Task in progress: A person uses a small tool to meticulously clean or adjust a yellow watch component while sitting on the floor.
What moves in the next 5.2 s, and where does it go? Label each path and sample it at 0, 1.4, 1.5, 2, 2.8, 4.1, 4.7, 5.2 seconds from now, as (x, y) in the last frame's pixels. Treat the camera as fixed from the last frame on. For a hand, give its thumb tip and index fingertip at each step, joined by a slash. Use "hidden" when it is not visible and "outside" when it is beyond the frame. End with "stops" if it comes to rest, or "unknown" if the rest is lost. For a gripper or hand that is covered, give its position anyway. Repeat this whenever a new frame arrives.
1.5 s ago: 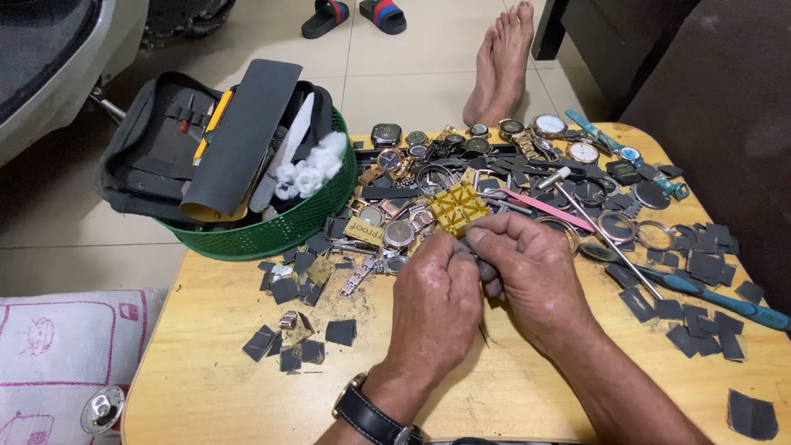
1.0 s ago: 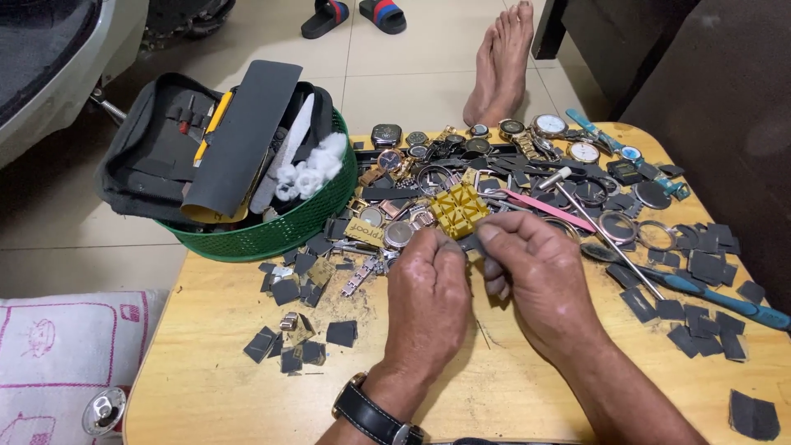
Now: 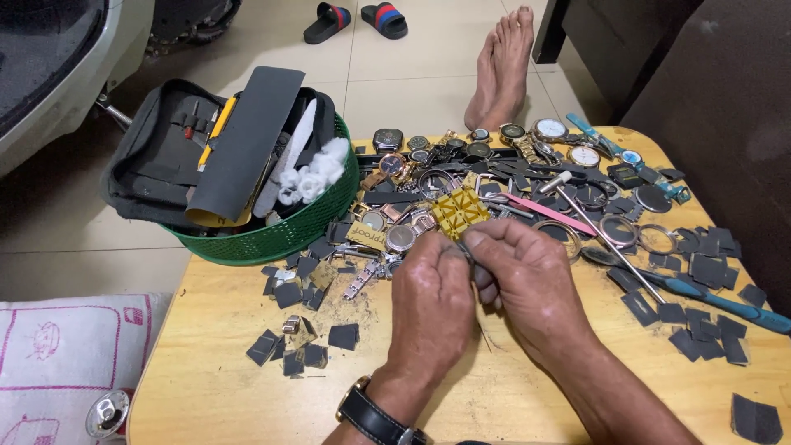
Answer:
small dark sandpaper piece: (463, 250) (464, 248) (469, 244) (472, 237) (464, 247) (486, 229) (470, 243) (473, 243)
right hand: (473, 245)/(464, 241) (474, 249)/(465, 243) (477, 242)/(468, 237) (481, 233)/(473, 225) (472, 243)/(465, 239) (493, 221)/(485, 219) (480, 240)/(471, 233) (480, 241)/(470, 231)

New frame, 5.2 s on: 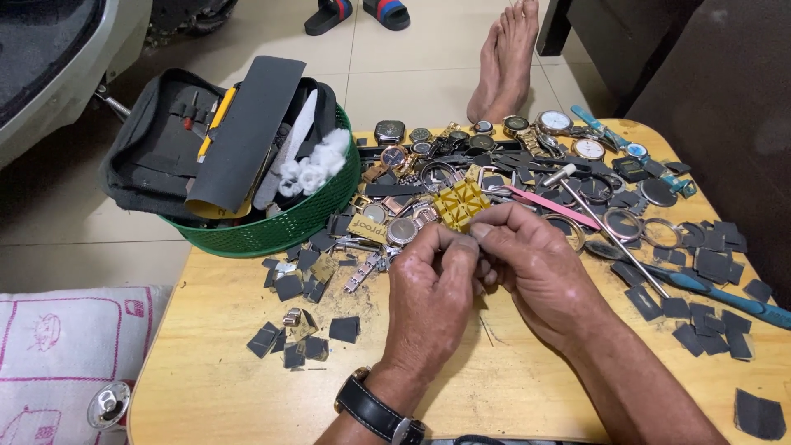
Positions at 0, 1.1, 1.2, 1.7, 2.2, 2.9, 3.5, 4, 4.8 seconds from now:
small dark sandpaper piece: (473, 237) (472, 248) (470, 249) (469, 242) (481, 233) (481, 233) (476, 237) (485, 238) (495, 236)
left hand: (472, 248)/(477, 265) (458, 232)/(465, 240) (458, 231)/(465, 240) (448, 228)/(460, 235) (465, 237)/(468, 248) (470, 246)/(478, 248) (468, 254)/(475, 260) (471, 254)/(479, 255) (473, 249)/(480, 252)
right hand: (480, 235)/(470, 225) (484, 242)/(475, 230) (482, 245)/(473, 236) (482, 243)/(474, 227) (494, 235)/(491, 217) (490, 231)/(487, 215) (483, 244)/(478, 229) (491, 241)/(489, 216) (507, 235)/(484, 218)

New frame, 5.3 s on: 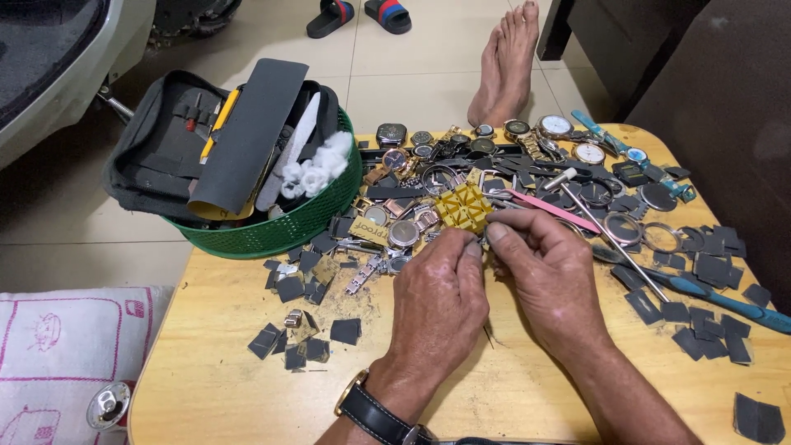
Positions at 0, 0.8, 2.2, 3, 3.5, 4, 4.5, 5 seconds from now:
left hand: (474, 252)/(480, 254) (476, 258)/(480, 265) (479, 259)/(482, 272) (478, 253)/(484, 260) (477, 252)/(485, 260) (477, 254)/(485, 263) (482, 261)/(488, 270) (485, 259)/(490, 271)
right hand: (494, 242)/(491, 221) (497, 247)/(508, 211) (495, 247)/(490, 229) (488, 248)/(484, 231) (496, 244)/(490, 230) (501, 240)/(489, 225) (503, 239)/(496, 222) (503, 236)/(496, 219)

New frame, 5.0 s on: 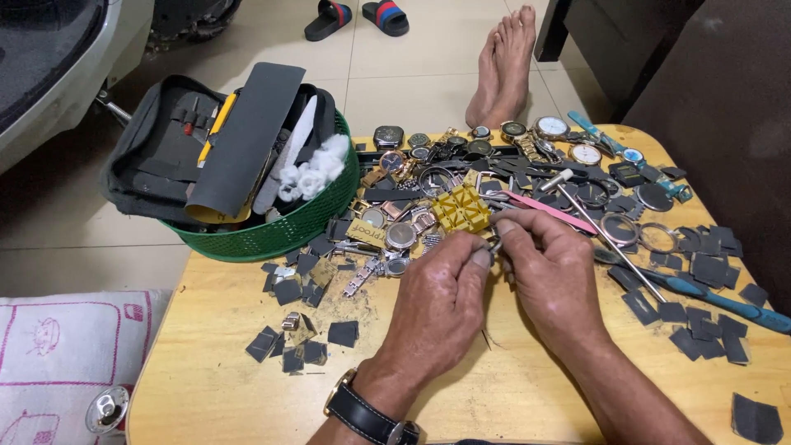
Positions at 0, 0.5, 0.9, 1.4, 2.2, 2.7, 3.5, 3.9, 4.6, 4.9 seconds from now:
small dark sandpaper piece: (496, 229) (490, 240) (497, 227) (493, 232) (485, 235) (489, 239) (515, 226) (502, 233) (500, 235) (487, 242)
left hand: (483, 259)/(489, 271) (483, 257)/(488, 270) (489, 256)/(488, 274) (487, 250)/(486, 277) (482, 254)/(482, 276) (488, 257)/(493, 274) (499, 264)/(501, 273) (491, 258)/(494, 266) (486, 256)/(489, 265) (479, 258)/(481, 265)
right hand: (502, 236)/(495, 219) (500, 243)/(492, 231) (504, 229)/(494, 218) (499, 238)/(491, 223) (491, 238)/(487, 226) (497, 240)/(489, 227) (522, 224)/(520, 211) (511, 238)/(504, 222) (510, 236)/(505, 214) (497, 246)/(490, 230)

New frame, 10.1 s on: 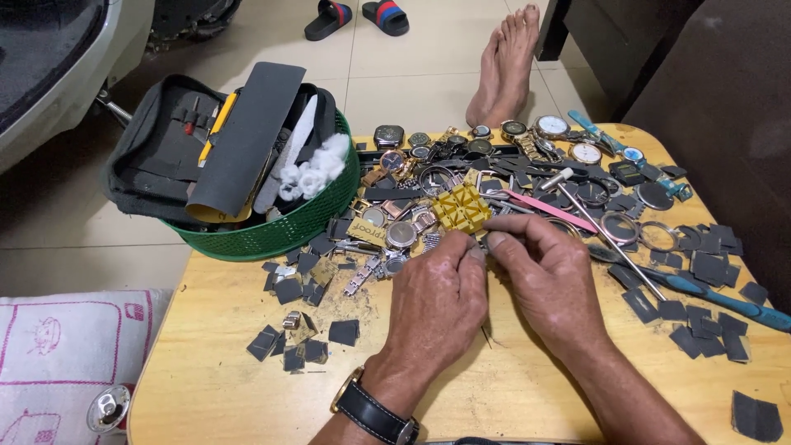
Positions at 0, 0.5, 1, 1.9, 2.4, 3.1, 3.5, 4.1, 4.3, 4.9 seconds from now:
right hand: (494, 247)/(485, 230) (490, 246)/(483, 230) (492, 246)/(492, 220) (500, 242)/(504, 212) (498, 245)/(502, 217) (499, 250)/(502, 223) (493, 250)/(489, 231) (494, 250)/(503, 217) stops

